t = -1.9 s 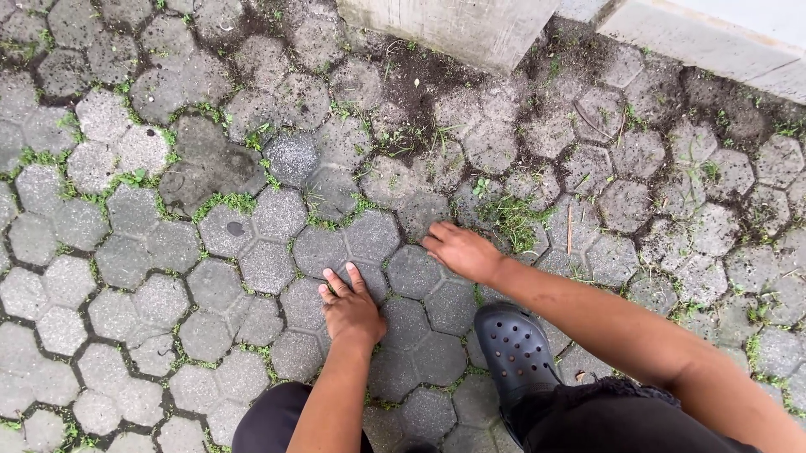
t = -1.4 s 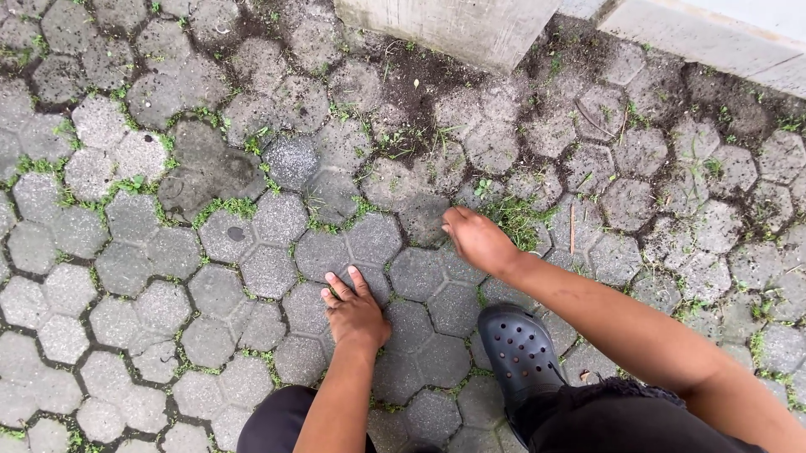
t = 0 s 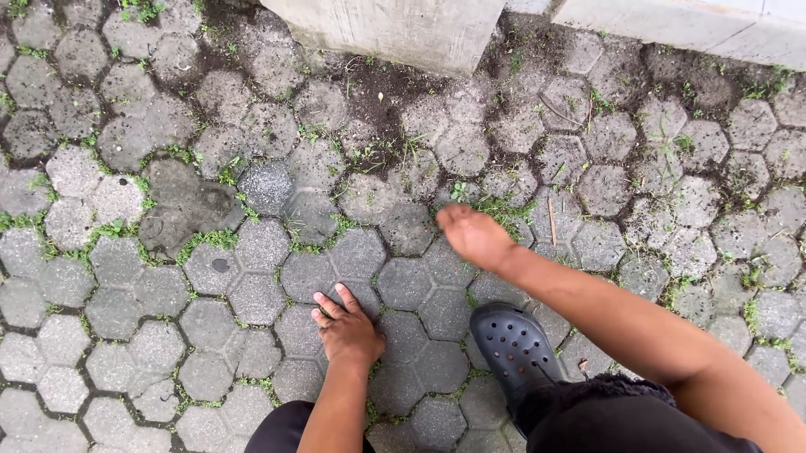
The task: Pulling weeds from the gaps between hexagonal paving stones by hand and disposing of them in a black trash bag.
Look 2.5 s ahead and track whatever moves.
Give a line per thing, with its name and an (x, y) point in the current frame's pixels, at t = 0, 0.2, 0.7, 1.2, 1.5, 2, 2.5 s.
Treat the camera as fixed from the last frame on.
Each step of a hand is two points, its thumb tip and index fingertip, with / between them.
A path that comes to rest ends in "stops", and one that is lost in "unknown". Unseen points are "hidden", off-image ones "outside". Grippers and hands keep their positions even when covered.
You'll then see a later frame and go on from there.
clump of green weeds: (501, 213) (472, 202) (487, 226) (494, 222) (504, 218) (494, 190) (504, 218)
right hand: (451, 226)/(451, 227) (466, 213)/(473, 188) (487, 229)/(476, 229) (488, 252)/(482, 201) (528, 223)/(500, 208) (500, 199)/(493, 187) (510, 256)/(496, 212)

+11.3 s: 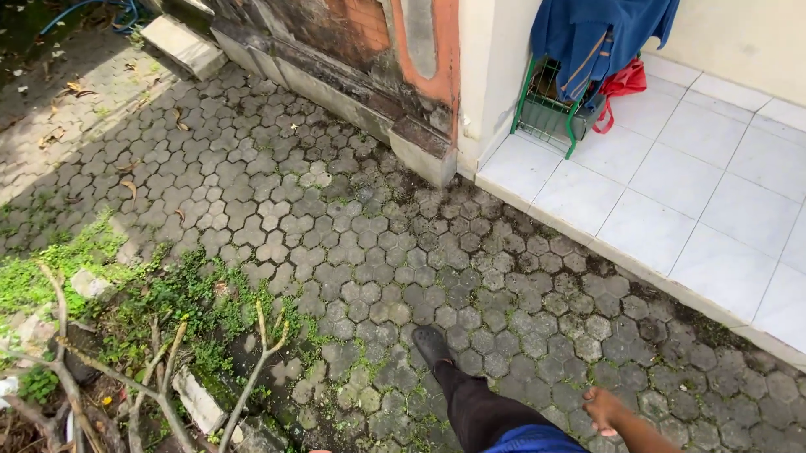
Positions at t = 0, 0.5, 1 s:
right hand: (587, 406)/(581, 403) (428, 251)/(431, 259) (399, 221)/(397, 227)

